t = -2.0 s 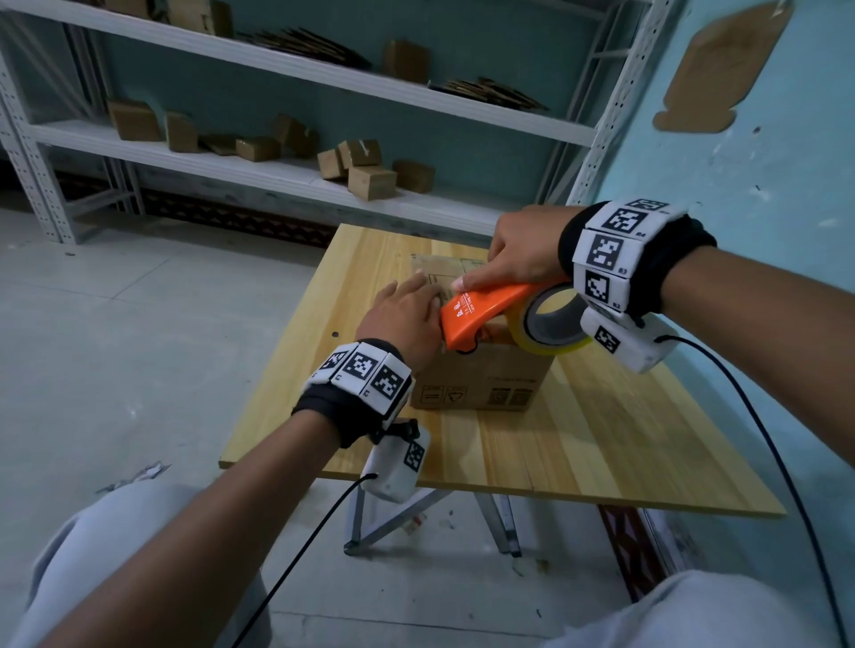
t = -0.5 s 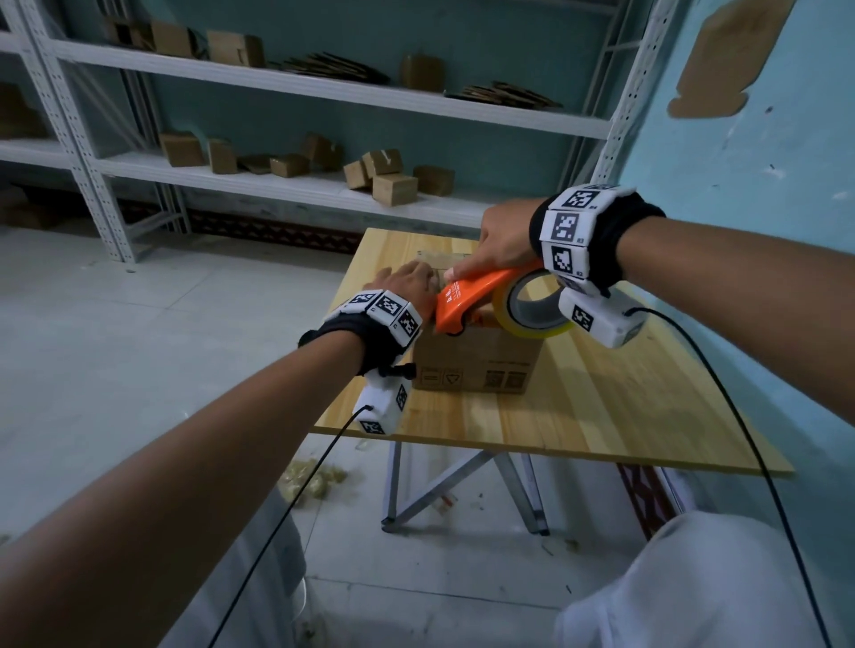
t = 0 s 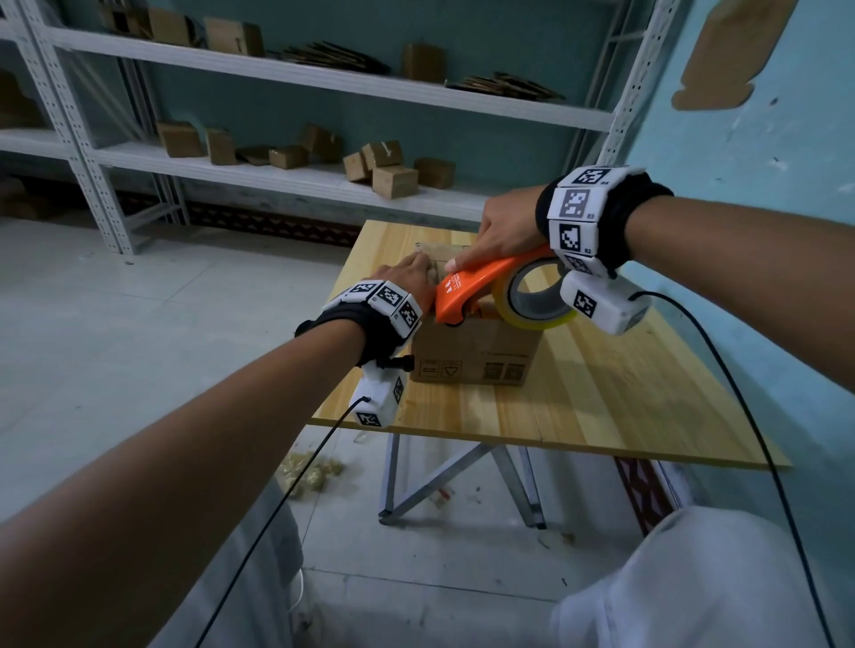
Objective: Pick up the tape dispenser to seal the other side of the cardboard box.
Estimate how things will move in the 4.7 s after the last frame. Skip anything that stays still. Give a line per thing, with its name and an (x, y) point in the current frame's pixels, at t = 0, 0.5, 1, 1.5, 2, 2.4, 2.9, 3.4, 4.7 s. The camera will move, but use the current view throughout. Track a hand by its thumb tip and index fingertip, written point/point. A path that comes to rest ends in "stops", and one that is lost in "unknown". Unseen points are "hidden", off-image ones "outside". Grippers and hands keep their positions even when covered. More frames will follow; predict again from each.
orange tape dispenser with tape roll: (505, 287) (508, 282) (507, 280) (512, 279) (514, 279) (519, 280) (541, 283) (536, 285) (508, 295)
right hand: (445, 267)/(499, 266) (456, 270)/(484, 277) (464, 269)/(492, 273) (468, 263)/(496, 269) (472, 259)/(497, 267) (479, 257)/(503, 267) (505, 260)/(524, 272) (488, 273)/(514, 277) (458, 275)/(492, 279)

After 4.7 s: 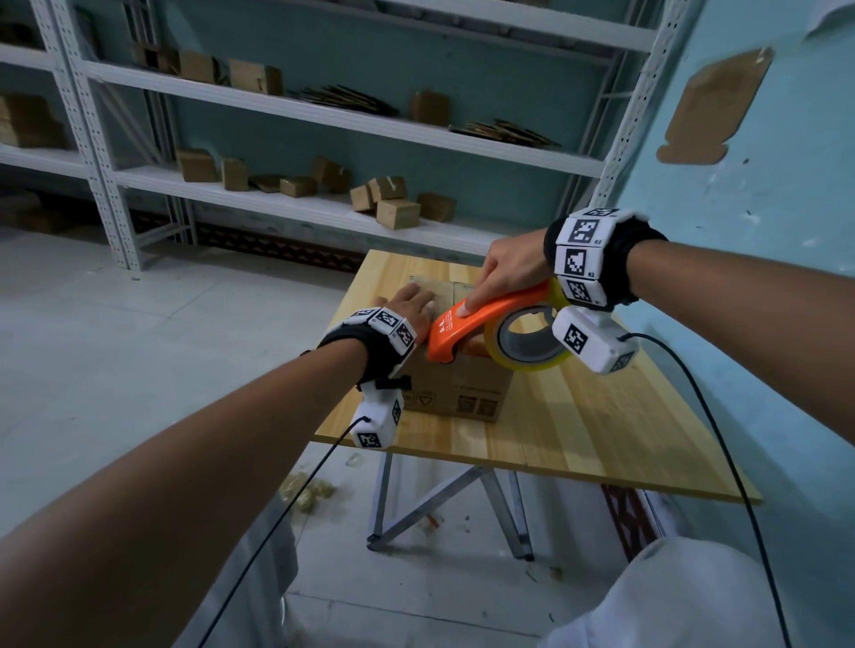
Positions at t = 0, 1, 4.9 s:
orange tape dispenser with tape roll: (497, 327) (516, 326) (563, 336)
right hand: (452, 308)/(483, 312) (474, 301)/(492, 311) (519, 316)/(545, 324)

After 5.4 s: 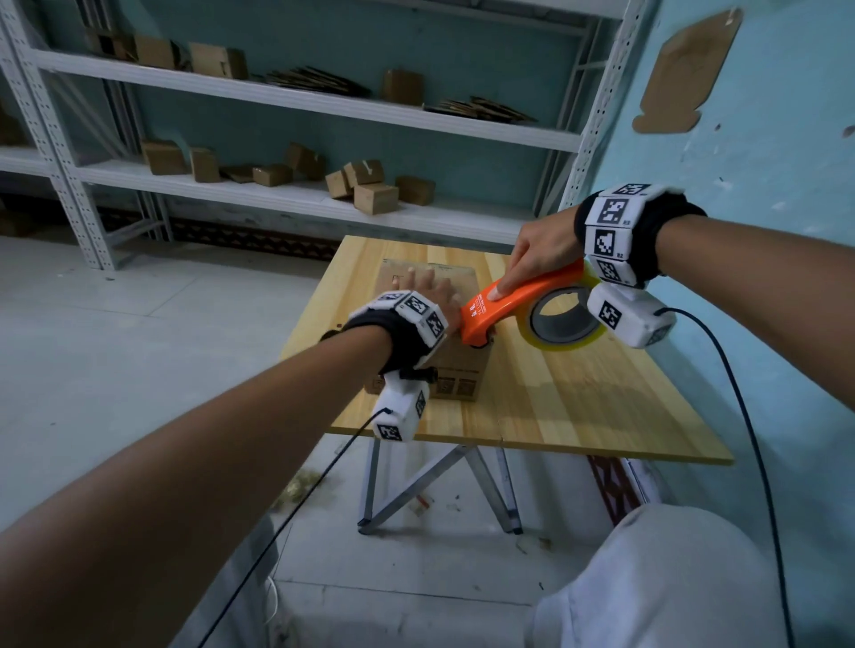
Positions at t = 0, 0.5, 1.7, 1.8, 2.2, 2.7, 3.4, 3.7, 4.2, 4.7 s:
orange tape dispenser with tape roll: (530, 306) (527, 315) (521, 331) (532, 333) (537, 332) (546, 345) (543, 349) (552, 352) (556, 349) (563, 350)
printed brown cardboard box: (429, 331) (425, 333) (400, 334) stops
left hand: (450, 300)/(442, 285) (443, 317)/(446, 294) (421, 312)/(427, 292) (421, 311)/(427, 291) (419, 318)/(427, 291) (439, 315)/(433, 294) (451, 322)/(456, 301) (451, 315)/(455, 300) (449, 318)/(454, 304) (453, 313)/(454, 296)
right hand: (483, 293)/(517, 300) (478, 297)/(511, 303) (482, 298)/(501, 317) (491, 300)/(510, 317) (500, 300)/(520, 319) (504, 314)/(524, 333) (505, 319)/(520, 334) (522, 316)/(523, 331) (528, 312)/(530, 332) (536, 316)/(536, 334)

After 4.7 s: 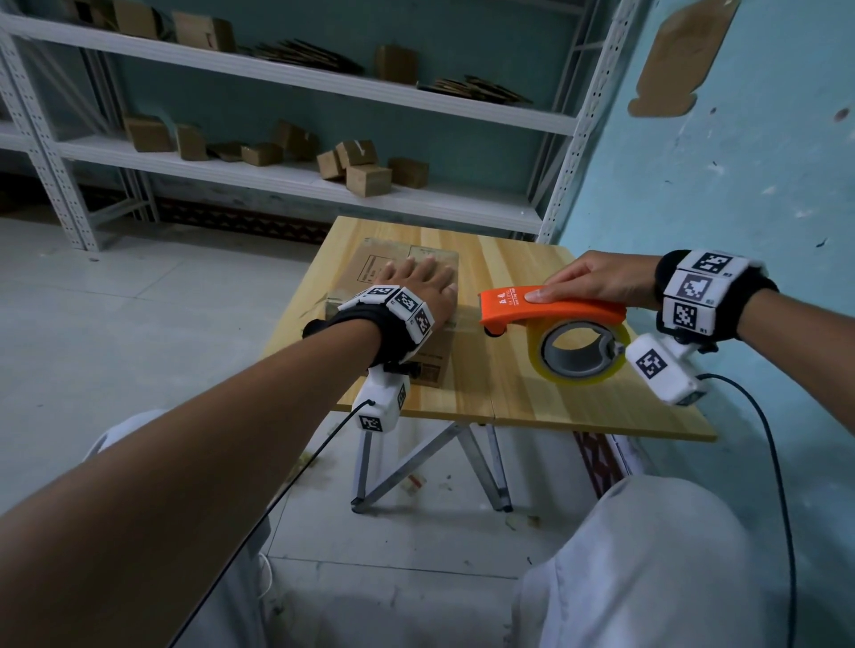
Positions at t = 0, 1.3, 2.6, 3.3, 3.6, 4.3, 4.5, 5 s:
left hand: (447, 291)/(449, 275) (441, 302)/(448, 285) (445, 296)/(448, 283) (447, 299)/(449, 284) (443, 303)/(450, 284) (442, 305)/(452, 282) (440, 308)/(451, 286) (446, 301)/(451, 284)
right hand: (530, 293)/(530, 311) (532, 293)/(533, 312) (539, 291)/(536, 311) (541, 291)/(537, 312) (543, 291)/(538, 312) stops

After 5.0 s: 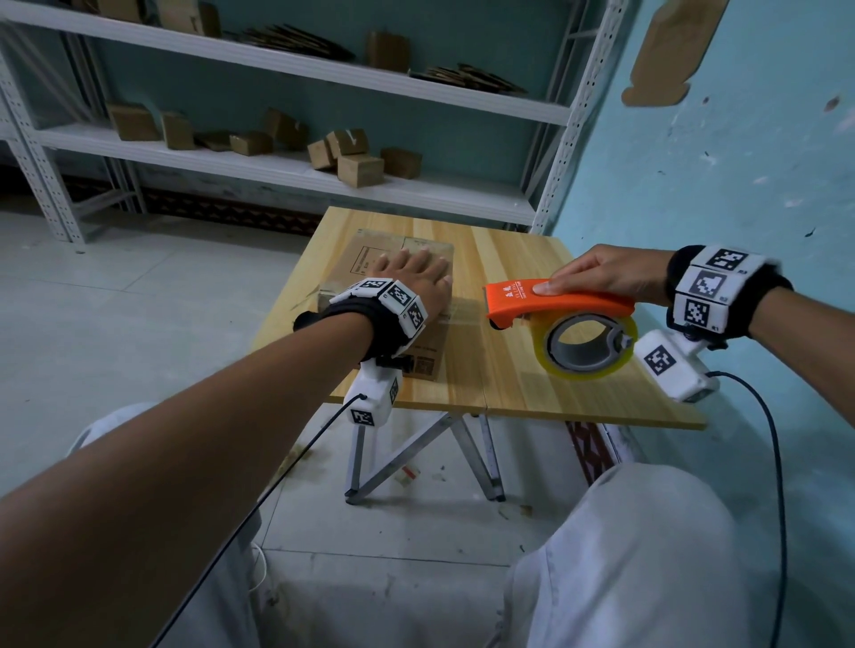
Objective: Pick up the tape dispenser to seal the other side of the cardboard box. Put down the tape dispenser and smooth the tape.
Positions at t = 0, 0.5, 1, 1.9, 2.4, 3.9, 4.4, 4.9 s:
orange tape dispenser with tape roll: (562, 322) (535, 324) (525, 317) (547, 339) (584, 304) (567, 303) stops
printed brown cardboard box: (389, 302) (388, 302) (389, 303) (388, 300) (390, 298) (427, 289) (436, 274) (437, 274)
left hand: (438, 292)/(443, 275) (443, 279)/(444, 263) (443, 278)/(444, 262) (443, 278)/(444, 262) (445, 274)/(446, 259) (385, 213)/(407, 222) (375, 192)/(383, 204) (377, 218)/(389, 221)
right hand: (540, 285)/(535, 305) (493, 295)/(519, 316) (484, 296)/(516, 311) (499, 325)/(536, 319) (577, 293)/(577, 287) (490, 215)/(481, 221) (507, 211)/(491, 218) (514, 223)/(491, 233)

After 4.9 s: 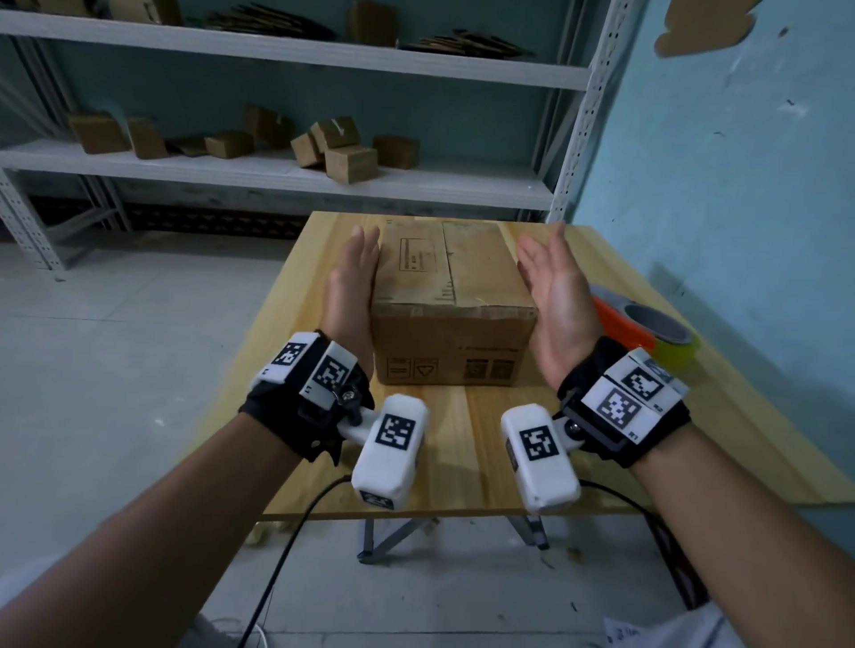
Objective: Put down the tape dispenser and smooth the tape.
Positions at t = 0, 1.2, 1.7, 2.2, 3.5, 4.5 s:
left hand: (358, 234)/(379, 234) (437, 281)/(411, 237) (453, 305)/(414, 237) (447, 308)/(413, 238) (444, 309)/(415, 239) (414, 298)/(403, 229)
right hand: (562, 225)/(523, 237) (492, 265)/(516, 238) (464, 301)/(503, 243) (463, 302)/(505, 239) (460, 309)/(503, 244) (491, 305)/(512, 241)

